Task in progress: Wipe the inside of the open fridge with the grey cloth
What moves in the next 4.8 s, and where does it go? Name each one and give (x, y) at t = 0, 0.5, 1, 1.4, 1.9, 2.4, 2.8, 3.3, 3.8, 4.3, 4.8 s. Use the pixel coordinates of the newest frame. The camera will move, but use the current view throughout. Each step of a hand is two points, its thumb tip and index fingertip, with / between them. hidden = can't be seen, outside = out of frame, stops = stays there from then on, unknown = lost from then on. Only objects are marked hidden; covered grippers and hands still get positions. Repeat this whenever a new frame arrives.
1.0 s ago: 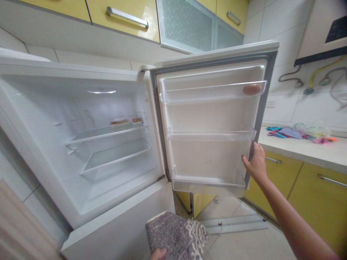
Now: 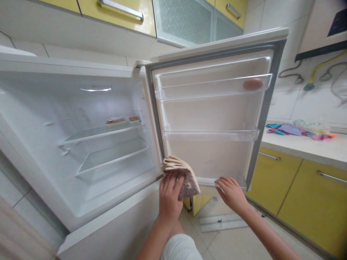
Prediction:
grey patterned cloth: (183, 177) (196, 184) (219, 185) (186, 181) (198, 182) (210, 184) (184, 182) (190, 184) (224, 187) (198, 180) (183, 180)
white fridge door: (209, 126) (205, 125) (203, 125) (201, 125) (203, 125) (204, 125) (203, 126) (205, 126) (208, 127) (210, 127) (212, 127)
left hand: (179, 190)/(184, 176) (196, 192)/(202, 176) (231, 200)/(224, 178) (184, 186)/(187, 177) (198, 188)/(200, 177) (207, 186)/(213, 179) (172, 180)/(174, 176) (171, 180)/(172, 176) (171, 177)/(173, 179) (172, 180)/(176, 180) (173, 179)/(175, 181)
right hand: (218, 188)/(214, 184) (225, 185)/(226, 182) (241, 190)/(229, 177) (240, 191)/(227, 181) (231, 185)/(226, 175) (217, 190)/(210, 177) (189, 188)/(189, 181) (194, 190)/(192, 181) (229, 186)/(223, 182) (204, 179)/(197, 173) (183, 181)/(176, 177)

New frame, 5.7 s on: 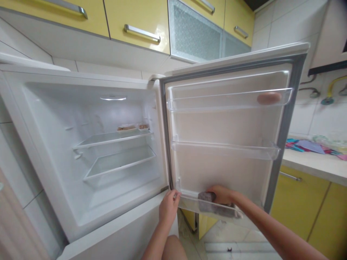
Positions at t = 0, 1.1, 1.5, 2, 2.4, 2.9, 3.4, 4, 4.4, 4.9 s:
grey patterned cloth: (213, 203) (190, 199) (211, 209) (240, 216) (244, 174) (230, 188) (223, 159) (204, 183) (236, 174) (199, 157)
right hand: (214, 204)/(205, 199) (184, 190)/(183, 195) (204, 200)/(201, 204) (236, 207)/(232, 202) (250, 187)/(240, 178) (234, 194)/(227, 196) (228, 164)/(225, 152) (197, 192)/(193, 184) (243, 179)/(231, 173) (200, 159)/(207, 152)

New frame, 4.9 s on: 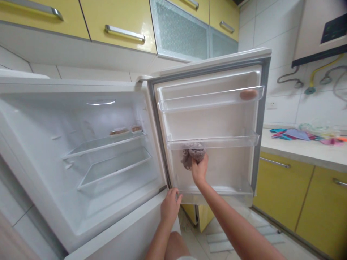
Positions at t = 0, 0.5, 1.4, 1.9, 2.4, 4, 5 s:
grey patterned cloth: (193, 155) (176, 180) (233, 182) (275, 190) hidden hidden (176, 187)
right hand: (194, 157)/(200, 150) (184, 184)/(177, 178) (231, 179)/(227, 180) (288, 202)/(288, 182) unknown

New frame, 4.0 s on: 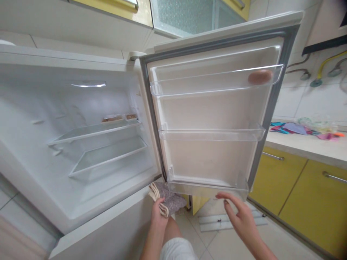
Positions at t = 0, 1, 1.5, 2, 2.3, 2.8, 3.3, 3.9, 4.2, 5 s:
grey patterned cloth: hidden (170, 176) (189, 197) (261, 202) (228, 201) (173, 196) (159, 159) (163, 124) (166, 126) (227, 125)
right hand: (223, 203)/(217, 196) (235, 195)/(232, 188) (237, 195)/(231, 188) (243, 197)/(233, 189) (241, 195)/(233, 188) (240, 200)/(233, 190) (238, 202)/(232, 191) (256, 173)/(261, 155) (252, 149)/(257, 130) (250, 141)/(256, 123)

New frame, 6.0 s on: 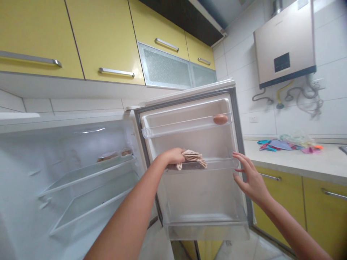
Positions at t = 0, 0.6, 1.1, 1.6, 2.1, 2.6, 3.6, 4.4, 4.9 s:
grey patterned cloth: (188, 160) (220, 158) (197, 159) (177, 160) (176, 149) (220, 143) (163, 160) (203, 160) (215, 157)
left hand: (184, 163)/(187, 162) (219, 160)/(225, 159) (195, 164)/(196, 159) (175, 162)/(175, 159) (172, 149)/(172, 146) (216, 142)/(218, 137) (162, 165)/(164, 163) (205, 160)/(204, 160) (215, 163)/(213, 160)
right hand: (236, 173)/(233, 156) (237, 174)/(233, 157) (238, 172)/(233, 157) (240, 174)/(234, 160) (239, 175)/(234, 160) (237, 177)/(234, 160) (239, 177)/(235, 161) (239, 179)/(242, 157) (240, 174)/(243, 154)

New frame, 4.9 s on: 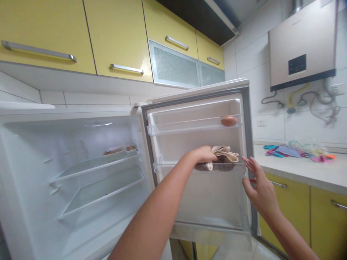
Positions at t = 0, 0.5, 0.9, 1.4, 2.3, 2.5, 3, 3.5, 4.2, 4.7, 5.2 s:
grey patterned cloth: (220, 158) (179, 158) (193, 161) (187, 161) (174, 162) (175, 162) (238, 163) (243, 166) (223, 182) (195, 181) (165, 181)
left hand: (219, 163)/(217, 161) (176, 160)/(174, 163) (194, 162)/(192, 162) unknown
right hand: (245, 177)/(249, 157) (245, 177)/(246, 158) (245, 172)/(243, 157) (210, 156)/(203, 149) (163, 178)/(157, 178) (165, 176)/(161, 175) (223, 172)/(226, 163) (230, 172)/(246, 168) (230, 171)/(226, 173) unknown

